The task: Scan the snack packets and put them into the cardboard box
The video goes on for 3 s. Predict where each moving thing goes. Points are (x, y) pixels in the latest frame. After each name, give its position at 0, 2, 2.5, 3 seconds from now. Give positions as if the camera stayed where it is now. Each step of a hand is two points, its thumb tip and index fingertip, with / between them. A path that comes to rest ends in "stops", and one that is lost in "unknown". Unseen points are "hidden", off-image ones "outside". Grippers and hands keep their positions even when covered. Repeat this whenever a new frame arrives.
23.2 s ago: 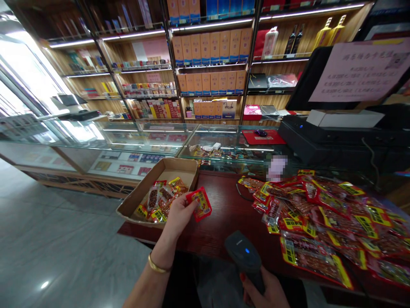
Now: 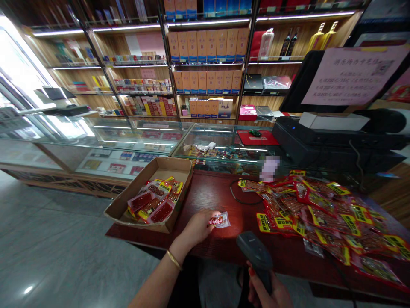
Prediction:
long red and yellow snack packet: (275, 224) (274, 225) (220, 218) (217, 218)
left hand: (211, 226)/(221, 217) (265, 231)/(259, 215) (215, 221)/(215, 215) (212, 220)/(213, 217)

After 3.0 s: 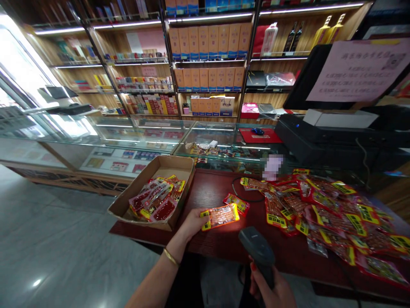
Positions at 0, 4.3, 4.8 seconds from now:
narrow yellow-labeled snack packet: (254, 184) (254, 190) (244, 214)
left hand: (215, 218)/(215, 215) (243, 193)/(250, 189) (234, 213)/(237, 202)

